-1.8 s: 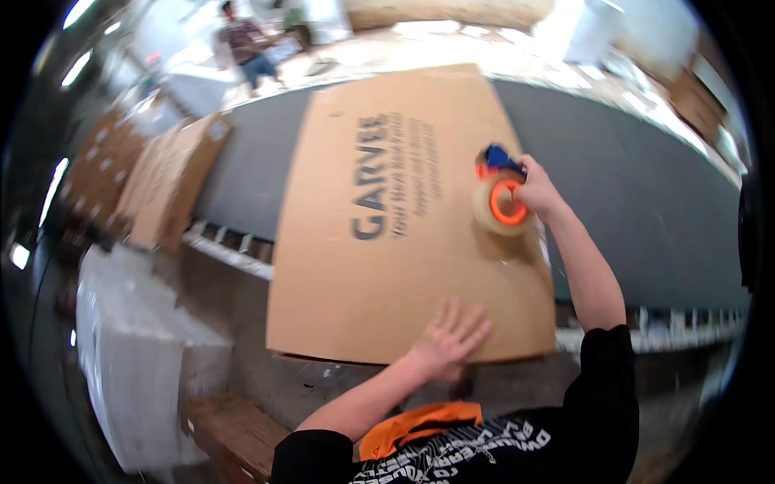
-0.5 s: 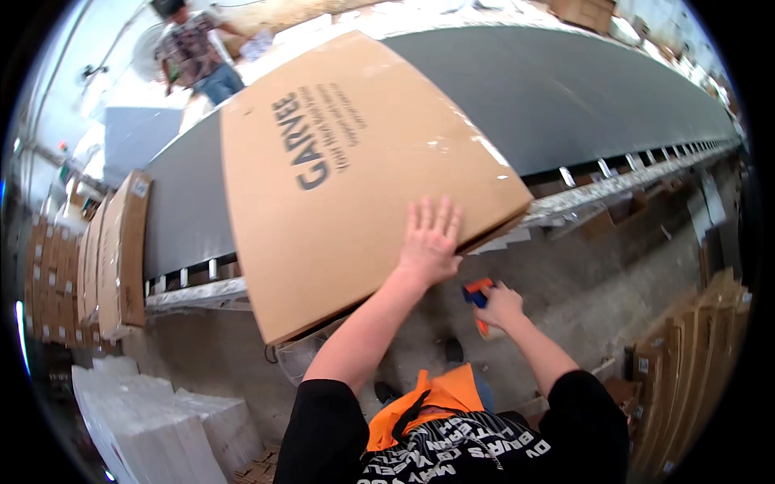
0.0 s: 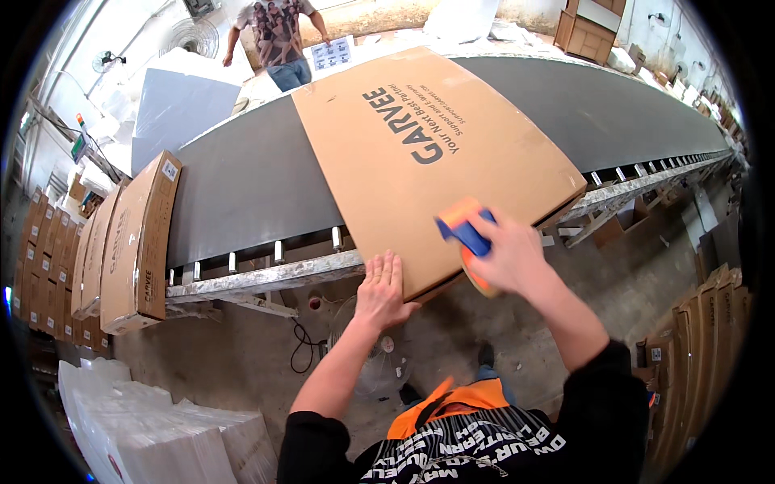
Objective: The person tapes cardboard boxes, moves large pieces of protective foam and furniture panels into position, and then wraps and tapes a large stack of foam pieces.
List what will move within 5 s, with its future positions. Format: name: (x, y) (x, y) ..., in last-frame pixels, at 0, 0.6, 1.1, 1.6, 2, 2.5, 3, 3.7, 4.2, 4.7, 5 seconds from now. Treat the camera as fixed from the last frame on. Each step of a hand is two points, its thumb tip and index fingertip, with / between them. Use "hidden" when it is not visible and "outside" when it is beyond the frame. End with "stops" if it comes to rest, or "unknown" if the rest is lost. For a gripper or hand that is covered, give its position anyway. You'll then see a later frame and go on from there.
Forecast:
large GARVEE cardboard box: (430, 157) (449, 169) (477, 161) (497, 154) (488, 160) (446, 179) (439, 183) (432, 187) (429, 176) (456, 172) (471, 164)
blue and orange tape dispenser: (472, 246) (478, 315) (605, 203) (544, 268) (519, 262) (339, 336) (335, 284) (368, 327) (315, 323) (513, 338) (562, 248)
left hand: (416, 304)/(394, 257) (414, 305)/(389, 252) (516, 248)/(507, 206) (578, 252)/(594, 244) (549, 223)/(548, 223) (421, 279)/(432, 275) (366, 295)/(414, 284) (367, 313)/(406, 259) (360, 295)/(394, 276) (515, 238)/(530, 217) (538, 209)/(526, 202)
right hand: (476, 254)/(476, 222) (452, 334)/(448, 323) (615, 198)/(598, 189) (550, 261)/(554, 242) (533, 266)/(530, 251) (343, 340)/(363, 320) (323, 301)/(345, 282) (374, 337)/(390, 310) (314, 348)/(314, 328) (515, 346)/(521, 323) (570, 250)/(559, 227)

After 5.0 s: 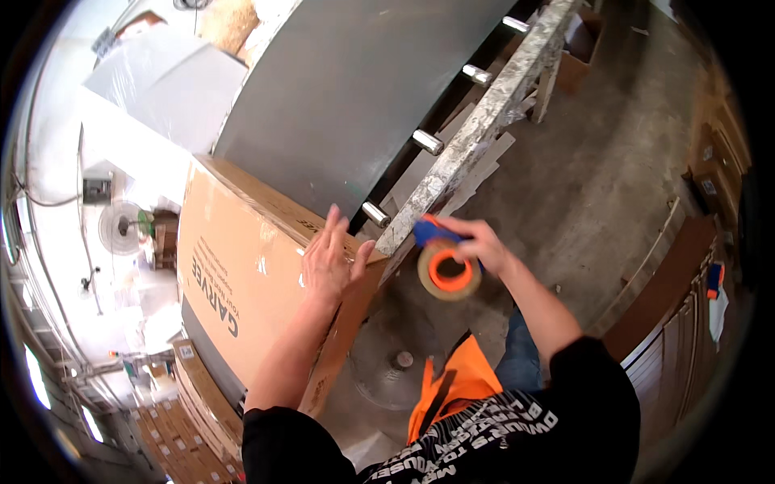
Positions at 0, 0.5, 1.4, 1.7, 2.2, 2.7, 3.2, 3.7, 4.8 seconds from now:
large GARVEE cardboard box: (260, 284) (255, 263) (235, 272) (222, 281) (220, 311) (226, 293) (224, 259) (217, 289) (203, 308)
blue and orange tape dispenser: (446, 260) (389, 339) (375, 338) (441, 336) (387, 275) (317, 321) (298, 312) (431, 237) (440, 209)
left hand: (369, 249)/(355, 245) (362, 254)/(356, 272) (362, 274)/(354, 285) (357, 262)/(350, 286) (314, 282)/(297, 274) (281, 372)/(284, 365) (248, 345)/(246, 344) (301, 321)/(297, 321) (446, 335)/(434, 330)
right hand: (460, 256)/(434, 223) (386, 340)/(386, 328) (390, 347)/(378, 337) (454, 346)/(423, 325) (405, 282)/(377, 249) (323, 332)/(306, 274) (302, 317)/(292, 285) (450, 238)/(428, 218) (459, 199)/(423, 194)

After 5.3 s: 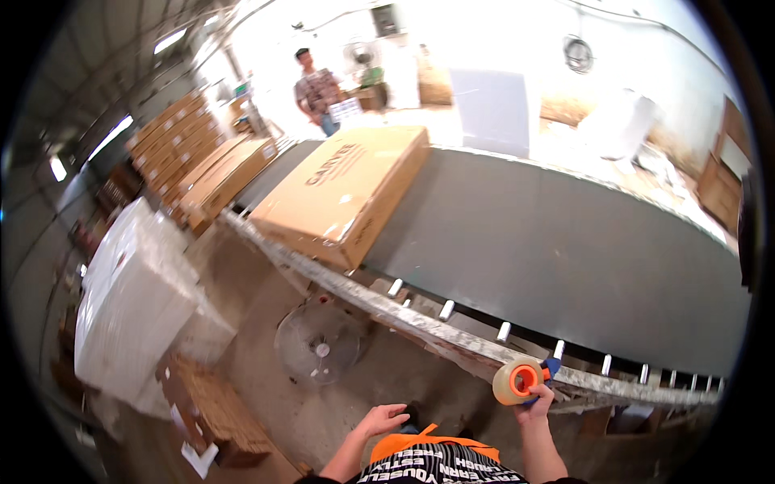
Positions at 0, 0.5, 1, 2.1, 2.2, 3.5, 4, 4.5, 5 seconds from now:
blue and orange tape dispenser: (524, 380) (537, 411) (548, 430) (586, 421) (583, 418) (583, 421) (576, 433) (583, 459) outside
left hand: (410, 417)/(407, 406) (343, 462)/(401, 468) (446, 463)/(522, 452) (544, 442)/(560, 417) (536, 440)/(552, 415) (538, 436)/(550, 420) (524, 438)/(536, 423) (556, 448)/(567, 437) outside
right hand: (533, 389)/(530, 373) (542, 422)/(547, 405) (552, 443)/(557, 425) (592, 430)/(594, 413) (590, 428)/(592, 410) (592, 429)/(588, 414) (582, 443)/(583, 424) (583, 469)/(595, 456) outside

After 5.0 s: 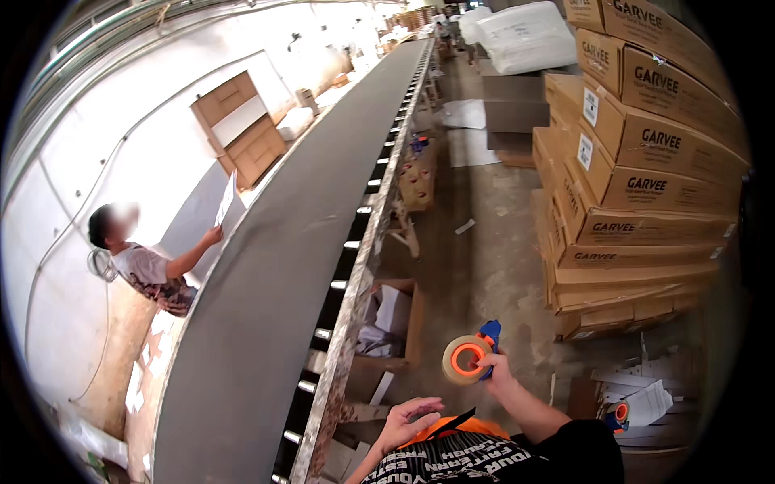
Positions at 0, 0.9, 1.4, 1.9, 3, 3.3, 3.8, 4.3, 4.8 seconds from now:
blue and orange tape dispenser: (471, 355) (457, 225) (444, 168) (434, 157) (479, 125) (468, 113) (451, 102) (415, 92) (398, 98)
left hand: (435, 417)/(438, 400) (417, 250)/(418, 251) (414, 209)/(414, 214) (401, 195)/(401, 199) (443, 134)/(443, 136) (438, 122)/(439, 123) (451, 114)/(449, 108) (420, 101)/(416, 104) (403, 102)/(397, 107)
right hand: (482, 364)/(479, 344) (470, 232)/(466, 224) (456, 174)/(450, 170) (447, 164)/(442, 159) (487, 136)/(488, 133) (475, 121)/(478, 120) (456, 115)/(461, 116) (450, 92)/(451, 94) (452, 86)/(453, 85)

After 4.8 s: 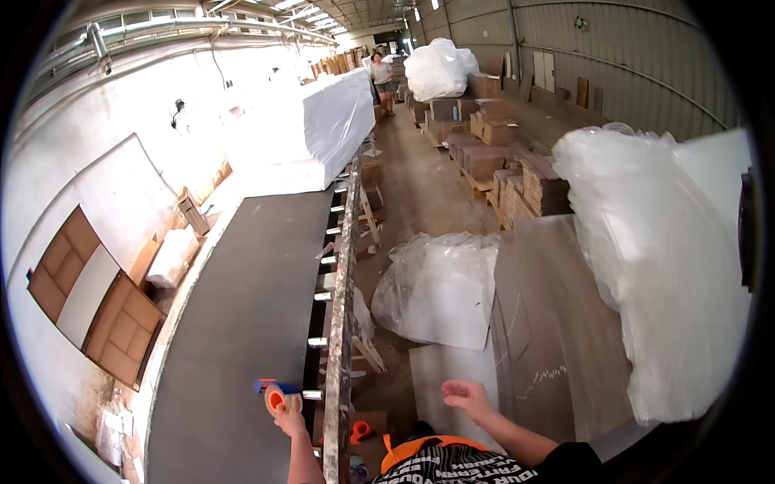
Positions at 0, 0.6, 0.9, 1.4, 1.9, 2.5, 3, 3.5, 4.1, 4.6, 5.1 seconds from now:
blue and orange tape dispenser: (276, 396) (271, 341) (271, 326) (271, 326) hidden hidden hidden hidden hidden hidden hidden
plastic-wrapped stack of white foam: (303, 133) (303, 133) (303, 133) (303, 133) (309, 130) (307, 128) (313, 122) (343, 119) (375, 122) (393, 125) (409, 130)
left hand: (293, 399)/(283, 403) (292, 343)/(276, 351) (303, 313)/(282, 321) (311, 205)/(312, 218) (285, 157)/(266, 156) (295, 167)/(297, 171) (337, 139)/(332, 142) (392, 130)/(391, 135) (419, 148)/(419, 157) (439, 172)/(436, 183) (430, 121)/(426, 125)
right hand: (444, 403)/(443, 389) (425, 272)/(423, 268) (414, 213)/(412, 209) (333, 118)/(327, 103) (308, 118)/(304, 104) (323, 113)/(322, 101) (350, 93)/(349, 91) (387, 86)/(381, 91) (427, 114)/(425, 113) (464, 143)/(473, 138) (466, 159)/(467, 160)

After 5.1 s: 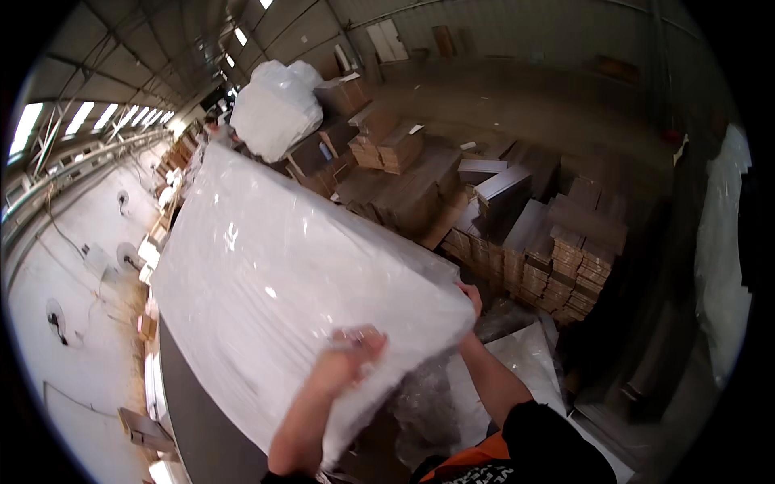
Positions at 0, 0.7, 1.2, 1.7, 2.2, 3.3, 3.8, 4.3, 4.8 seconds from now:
plastic-wrapped stack of white foam: (303, 290) (293, 239) (239, 249) (261, 236) (306, 210) (318, 202) (304, 204) (347, 180) (323, 176)
left hand: (383, 336)/(380, 351) (284, 235)/(262, 210) (241, 269)/(239, 260) (262, 348)/(273, 338) (291, 266)/(264, 264) (331, 193)/(328, 196) (330, 197)/(328, 206) (345, 191)/(335, 199) (338, 159)/(336, 172)
right hand: (456, 292)/(455, 289) (375, 201)/(385, 173) (255, 253)/(243, 222) (271, 227)/(281, 215) (361, 140)/(374, 142) (364, 202)/(349, 161) (342, 179)/(330, 139) (362, 146)/(355, 120) (344, 183)/(348, 166)

